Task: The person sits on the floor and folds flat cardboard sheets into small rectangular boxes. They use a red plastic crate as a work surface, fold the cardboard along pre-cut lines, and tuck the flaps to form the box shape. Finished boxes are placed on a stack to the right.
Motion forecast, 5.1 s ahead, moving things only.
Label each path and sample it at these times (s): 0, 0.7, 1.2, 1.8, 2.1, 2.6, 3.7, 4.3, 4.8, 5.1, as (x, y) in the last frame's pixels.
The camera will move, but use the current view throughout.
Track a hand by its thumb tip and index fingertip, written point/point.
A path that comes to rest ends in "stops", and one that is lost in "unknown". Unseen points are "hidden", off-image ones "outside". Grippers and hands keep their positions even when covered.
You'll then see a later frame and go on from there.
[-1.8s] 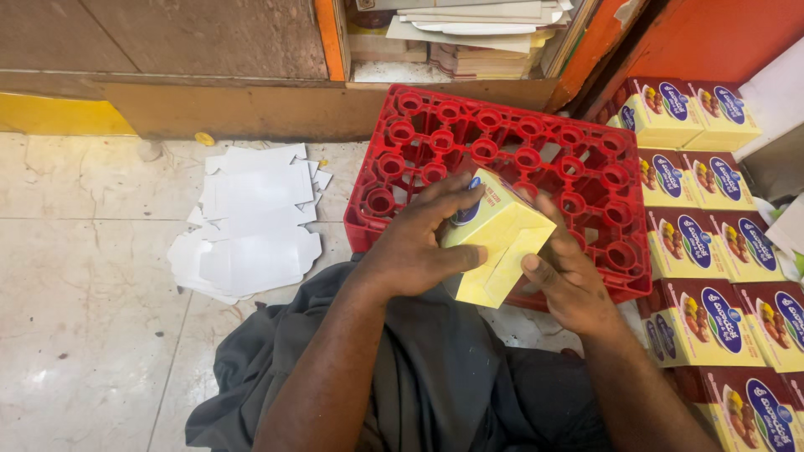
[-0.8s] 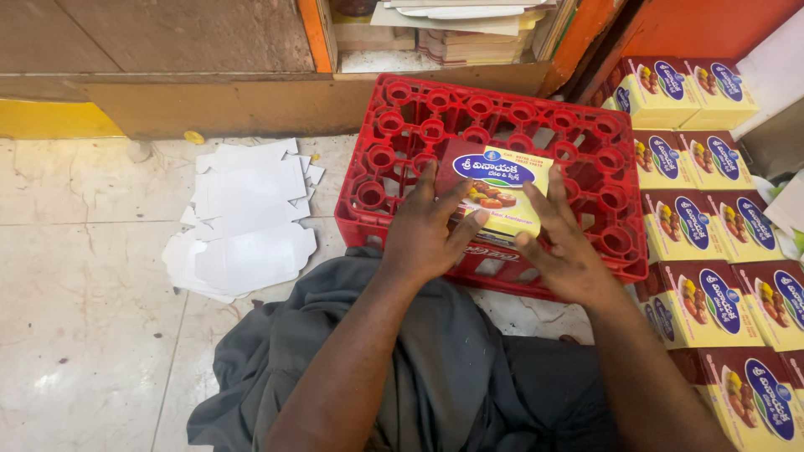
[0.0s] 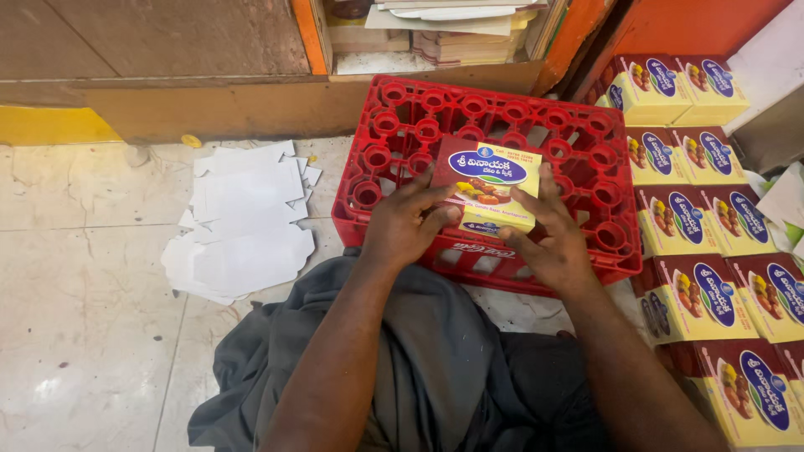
yellow and maroon sweet box: (486, 183) (588, 139) (732, 143) (725, 132) (684, 129) stops
white die-cut cardboard sheet: (250, 218) (250, 218) (250, 218) (250, 218) (250, 218) (250, 218) (212, 200) (184, 213) (217, 156) (231, 142)
left hand: (454, 211)/(449, 185) (469, 209)/(457, 186) (473, 216)/(465, 198) (477, 216)/(466, 199) (470, 218)/(464, 202) (269, 288)/(241, 263) (223, 249)/(208, 268) (138, 293)/(136, 299) (129, 186)/(126, 205) (240, 232)/(238, 226)
right hand: (504, 231)/(512, 193) (603, 180)/(628, 144) (721, 173)/(751, 160) (697, 179)/(750, 157) (589, 154)/(625, 126) (410, 240)/(421, 210) (416, 243)/(426, 202) (428, 248)/(459, 210) (423, 268)/(434, 222) (429, 245)/(445, 213)

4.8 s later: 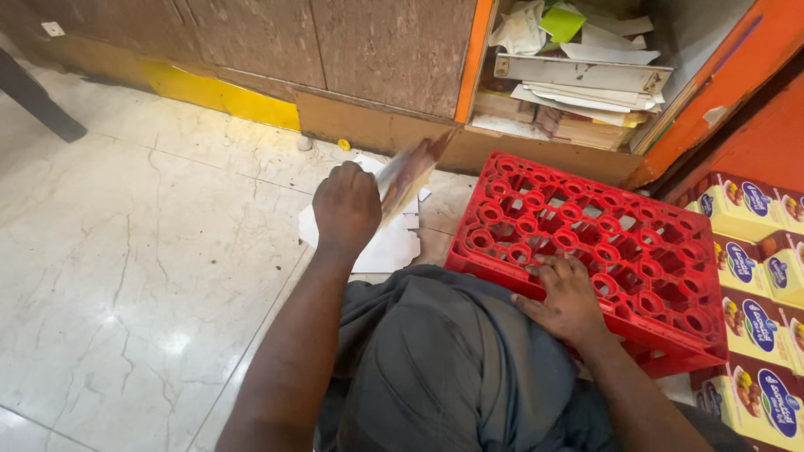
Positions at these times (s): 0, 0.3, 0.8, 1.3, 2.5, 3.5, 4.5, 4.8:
white die-cut cardboard sheet: (404, 176) (402, 170) (395, 166) (505, 189) (576, 209) (580, 209) (549, 209) (529, 213)
white die-cut cardboard sheet: hidden (449, 197) (415, 228) stops
left hand: (371, 180)/(368, 190) (395, 230)/(396, 225) (359, 177)/(355, 175) (503, 259)/(503, 254) (562, 272)/(541, 251) (546, 270)/(551, 256) (533, 284)/(544, 248) (538, 279)/(541, 267)
right hand: (516, 301)/(535, 268) (527, 285)/(546, 264) (403, 271)/(407, 238) (533, 334)/(532, 309) (551, 296)/(576, 273) (524, 300)/(565, 259) (562, 293)/(582, 278) (588, 292)/(592, 279)

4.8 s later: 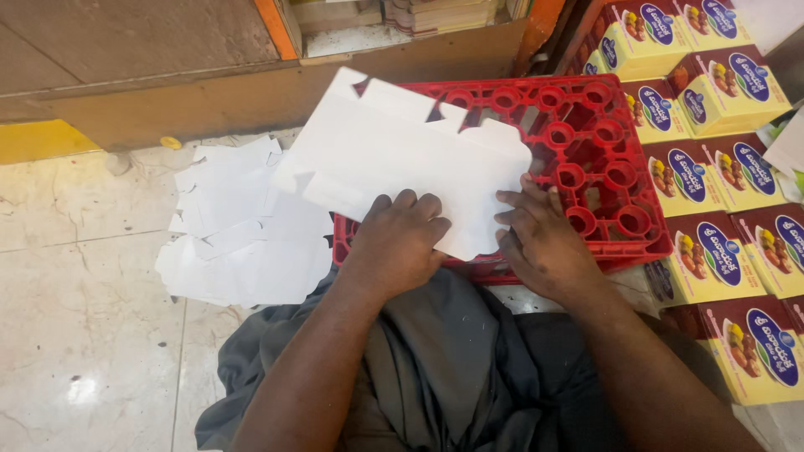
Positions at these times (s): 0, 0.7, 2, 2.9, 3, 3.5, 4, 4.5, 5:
white die-cut cardboard sheet: (404, 161) (387, 170) (408, 186) (415, 189) (416, 189) (437, 183) (443, 179) (432, 184) (434, 184)
left hand: (438, 253)/(436, 237) (453, 212)/(429, 201) (447, 224)/(449, 191) (451, 227)/(452, 194) (452, 227)/(451, 195) (440, 236)/(427, 194) (452, 255)/(452, 228) (460, 225)/(461, 208) (454, 219)/(433, 175)
right hand: (500, 239)/(500, 222) (478, 228)/(481, 208) (453, 288)/(458, 213) (446, 277)/(467, 213) (447, 278)/(468, 214) (470, 265)/(488, 203) (479, 271)/(494, 202) (474, 283)/(486, 207) (467, 287)/(462, 214)

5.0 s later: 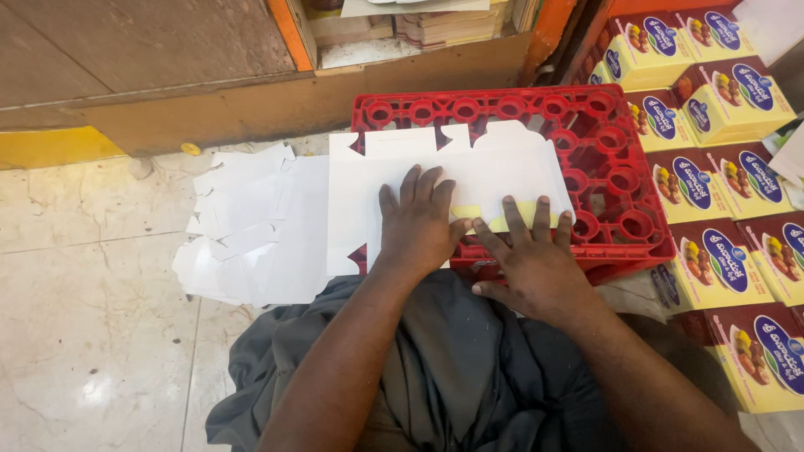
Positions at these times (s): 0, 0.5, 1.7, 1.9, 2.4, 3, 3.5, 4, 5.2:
white die-cut cardboard sheet: (447, 191) (450, 191) (457, 182) (457, 185) (461, 187) (459, 187) (460, 186) (463, 173) (501, 174)
left hand: (466, 224)/(447, 182) (455, 231)/(447, 187) (426, 238)/(425, 230) (423, 222)/(432, 202) (443, 222)/(428, 184) (447, 223)/(437, 186) (400, 222)/(390, 185) (422, 215)/(413, 179) (415, 254)/(416, 232)
right hand: (476, 291)/(474, 220) (470, 286)/(475, 222) (463, 281)/(473, 222) (462, 281)/(474, 226) (457, 287)/(464, 222) (457, 285)/(453, 223) (457, 283)/(455, 224) (429, 277)/(432, 206) (434, 284)/(444, 212)

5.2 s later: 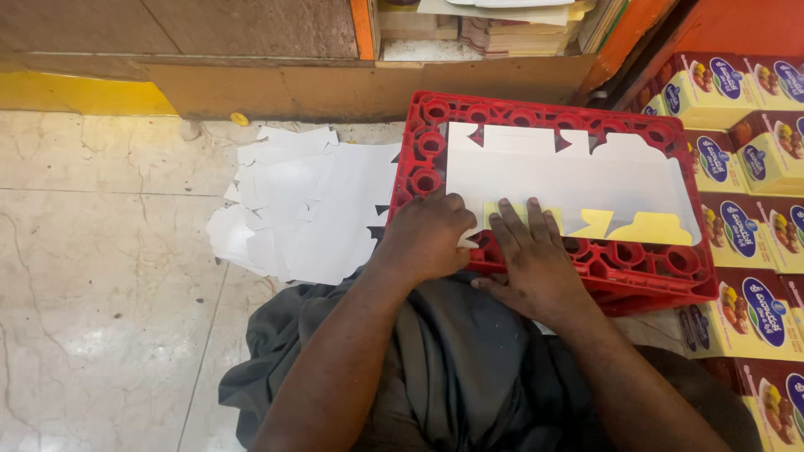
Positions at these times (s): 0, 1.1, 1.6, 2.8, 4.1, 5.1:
white die-cut cardboard sheet: (565, 185) (571, 186) (558, 174) (561, 199) (573, 207) (572, 210)
left hand: (463, 253)/(467, 231) (498, 232)/(490, 231) (510, 248)/(502, 246) (518, 268)/(511, 253) (479, 249)/(493, 214) (482, 206)/(465, 162)
right hand: (477, 285)/(498, 215) (518, 241)/(526, 218) (524, 246)/(524, 232) (505, 245)/(539, 199) (502, 260)/(519, 215) (471, 276)/(490, 212)

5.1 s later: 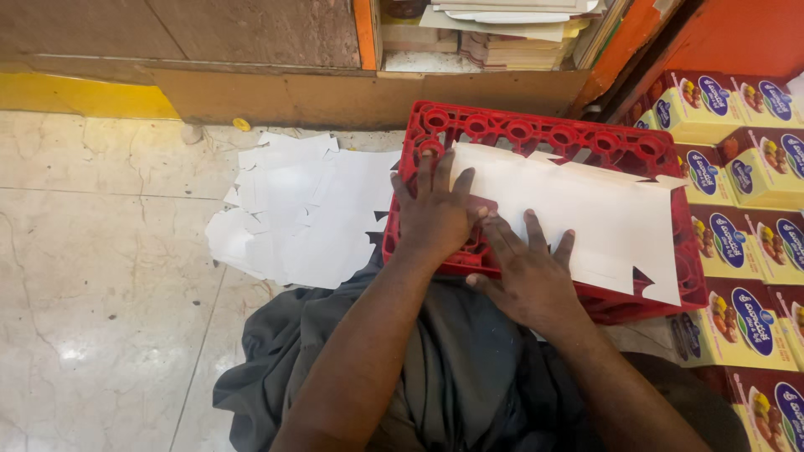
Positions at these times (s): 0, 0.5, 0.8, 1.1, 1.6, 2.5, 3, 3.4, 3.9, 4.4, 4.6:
white die-cut cardboard sheet: (569, 218) (572, 224) (587, 238) (594, 239) (591, 233) (552, 197) (545, 203) (548, 209) (546, 213) (543, 208) (542, 208)
left hand: (482, 214)/(466, 171) (473, 234)/(469, 218) (483, 240)/(483, 240) (495, 239)/(489, 238) (494, 247)/(485, 243) (507, 272)/(482, 203) (505, 289)/(497, 212) (500, 285)/(498, 216) stops
right hand: (471, 281)/(490, 220) (498, 261)/(503, 226) (506, 253)/(510, 244) (519, 247)/(526, 242) (514, 257)/(529, 219) (535, 256)/(551, 201) (512, 267)/(521, 229) (521, 262)/(525, 242) (527, 230)/(539, 210) (504, 268)/(523, 225) (501, 275)/(517, 226)

